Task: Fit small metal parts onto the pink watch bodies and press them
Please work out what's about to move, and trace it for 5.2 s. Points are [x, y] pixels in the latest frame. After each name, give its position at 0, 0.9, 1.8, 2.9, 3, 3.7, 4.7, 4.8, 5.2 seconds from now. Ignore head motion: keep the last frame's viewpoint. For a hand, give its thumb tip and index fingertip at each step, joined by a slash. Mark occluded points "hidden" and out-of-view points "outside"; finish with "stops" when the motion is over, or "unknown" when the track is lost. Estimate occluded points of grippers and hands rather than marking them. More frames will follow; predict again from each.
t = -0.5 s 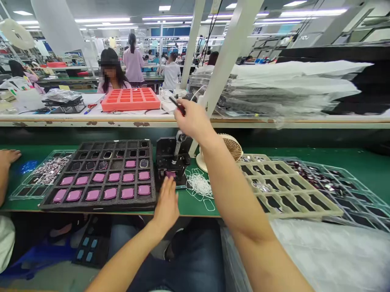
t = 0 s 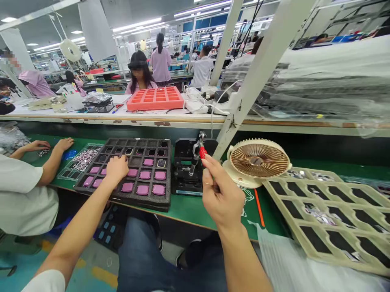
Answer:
pink watch body: [129, 171] [161, 202] [174, 216] [193, 226] [192, 228] [190, 238] [198, 231] [199, 232] [195, 230]
black tweezers: [200, 140] [204, 227] [201, 245] [260, 212] [259, 222] [380, 239] [220, 253] [222, 264] [217, 265]
left hand: [128, 161]/[126, 159] [160, 201]/[161, 192] [176, 217]/[177, 211] [192, 226]/[195, 222] [192, 227]/[195, 222] [188, 233]/[194, 229] [191, 223]/[193, 220] [192, 225]/[192, 218] [190, 228]/[190, 224]
right hand: [206, 175]/[202, 163] [189, 220]/[187, 213] [181, 229]/[179, 223] [244, 198]/[237, 200] [246, 204]/[235, 206] [358, 238]/[367, 243] [219, 247]/[210, 237] [208, 248]/[200, 239] [201, 246]/[198, 243]

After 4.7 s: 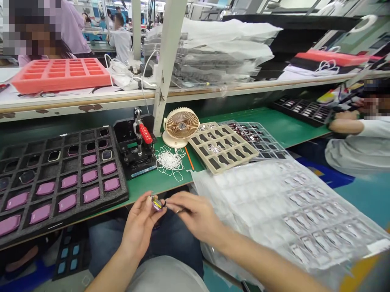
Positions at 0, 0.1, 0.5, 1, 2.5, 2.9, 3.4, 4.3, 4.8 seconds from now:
pink watch body: [156, 204] [157, 204] [155, 205] [158, 208] [200, 239] [173, 227] [162, 224] [154, 213] [160, 214]
black tweezers: [175, 208] [178, 215] [176, 218] [179, 211] [298, 251] [195, 224] [191, 223] [174, 239] [173, 226]
pink watch back cover: hidden hidden hidden hidden [280, 240] [176, 217] [170, 216] [155, 211] [160, 213]
left hand: [150, 198]/[151, 193] [151, 199]/[151, 192] [150, 203]/[149, 199] [154, 210]/[153, 200] [199, 236]/[199, 226] [172, 226]/[176, 215] [159, 228]/[162, 214] [153, 217]/[152, 204] [156, 213]/[154, 205]
right hand: [174, 204]/[166, 201] [167, 210]/[160, 207] [162, 211]/[159, 211] [160, 216]/[163, 206] [270, 234]/[272, 234] [183, 216]/[176, 214] [172, 229]/[171, 219] [163, 226]/[158, 214] [163, 219]/[163, 224]

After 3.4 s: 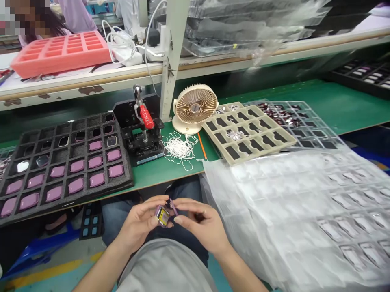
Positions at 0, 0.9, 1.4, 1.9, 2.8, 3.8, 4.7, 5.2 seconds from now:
pink watch body: hidden hidden hidden hidden [146, 146] [168, 158] [77, 152] [77, 152]
pink watch body: [163, 215] [157, 202] [162, 204] [162, 203] [155, 177] hidden hidden hidden
black tweezers: [196, 217] [176, 230] [176, 217] [176, 194] [156, 152] [177, 168] hidden hidden
pink watch back cover: [172, 207] [158, 200] [162, 203] [162, 202] [155, 176] hidden hidden hidden
left hand: [159, 218]/[165, 204] [155, 206]/[156, 193] [158, 203]/[157, 194] [157, 201]/[162, 199] [153, 177]/[155, 170] [153, 155]/[151, 144] unknown
right hand: [174, 221]/[174, 210] [166, 215]/[161, 204] [165, 209]/[166, 213] [165, 189]/[171, 210] [154, 148]/[147, 146] [168, 165]/[167, 155] unknown

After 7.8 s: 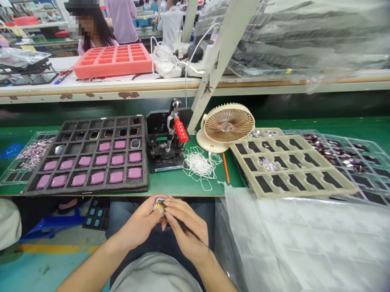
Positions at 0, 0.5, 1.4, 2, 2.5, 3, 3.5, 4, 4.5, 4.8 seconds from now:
pink watch body: [160, 205] [163, 208] [174, 215] [178, 223] [187, 208] [181, 213] [183, 215] [194, 231] [197, 233] [198, 243]
black tweezers: [188, 230] [192, 230] [301, 210] [248, 220] [208, 227] [195, 231] [196, 239] [203, 239] outside outside
left hand: [165, 203]/[172, 199] [163, 201]/[172, 199] [173, 208]/[176, 202] [175, 216]/[176, 207] [184, 203]/[183, 199] [180, 215]/[176, 202] [183, 220]/[179, 205] [185, 235]/[182, 213] [198, 228]/[196, 214] [202, 239]/[196, 218]
right hand: [171, 217]/[166, 213] [176, 218]/[173, 215] [277, 196]/[260, 189] [283, 156]/[292, 158] [202, 223]/[196, 219] [189, 224]/[186, 226] [195, 232]/[189, 231] [186, 239]/[192, 223] outside outside

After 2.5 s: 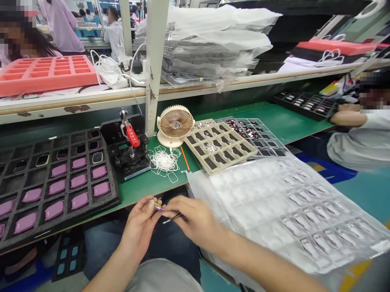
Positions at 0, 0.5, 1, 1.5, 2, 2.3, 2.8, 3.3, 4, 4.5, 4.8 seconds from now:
pink watch body: [157, 205] [151, 212] [153, 212] [165, 224] [168, 224] [171, 233] [176, 229] [158, 228] [157, 225] [153, 217] [154, 222]
black tweezers: [174, 215] [166, 223] [168, 229] [173, 227] [304, 188] [311, 192] [207, 225] [181, 230] [177, 250] [172, 238] [166, 241]
pink watch back cover: hidden hidden hidden hidden hidden hidden [197, 215] [163, 218] [158, 224] [154, 217] [154, 221]
left hand: [153, 201]/[153, 198] [151, 214]/[146, 203] [153, 218]/[149, 205] [159, 231]/[154, 212] [169, 219]/[167, 208] [175, 227]/[169, 211] [171, 224]/[173, 212] [154, 227]/[157, 209] [157, 235]/[153, 213] [149, 214]/[148, 208] [151, 220]/[148, 212]
right hand: [168, 213]/[164, 212] [160, 219]/[157, 222] [166, 224]/[161, 226] [160, 234]/[162, 217] [299, 193]/[298, 195] [301, 199]/[311, 202] [196, 218]/[195, 214] [168, 225]/[162, 216] [163, 236]/[160, 225] [157, 224]/[160, 210] [156, 228]/[158, 234]

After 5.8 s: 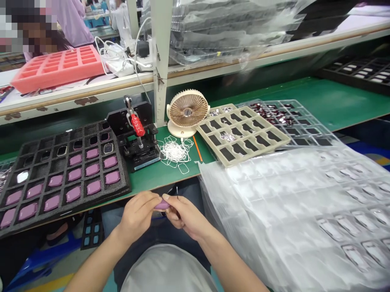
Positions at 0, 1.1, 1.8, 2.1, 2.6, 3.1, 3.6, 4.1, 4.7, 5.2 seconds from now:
pink watch body: hidden [141, 153] [161, 162] [68, 165] [48, 172] [48, 172] [48, 172] [48, 172] [48, 172] hidden
pink watch body: [162, 205] [150, 179] hidden hidden hidden [136, 156] hidden hidden hidden hidden
pink watch body: [23, 176] [23, 176] [23, 176] [23, 176] [23, 176] [23, 176] [22, 175] [21, 173] [137, 190] [158, 204]
black tweezers: [177, 195] [146, 156] [172, 171] [73, 170] [73, 136] [115, 81] [144, 144] [164, 187] [152, 205] [254, 180]
red-handled press lever: [137, 125] [137, 125] [137, 125] [137, 125] [137, 125] [118, 72] [134, 127] stops
pink watch back cover: hidden [141, 153] [161, 161] [68, 165] [48, 172] [48, 172] [48, 172] [48, 172] [48, 172] hidden
pink watch back cover: [162, 205] [150, 179] hidden hidden hidden [136, 156] hidden hidden hidden hidden
left hand: [154, 207]/[165, 202] [148, 181]/[152, 171] [143, 159]/[148, 148] [151, 161]/[147, 149] unknown
right hand: [163, 194]/[170, 214] [149, 158]/[140, 153] [161, 166]/[160, 155] [73, 173]/[72, 166] [52, 128]/[59, 129] [102, 79]/[100, 60] unknown

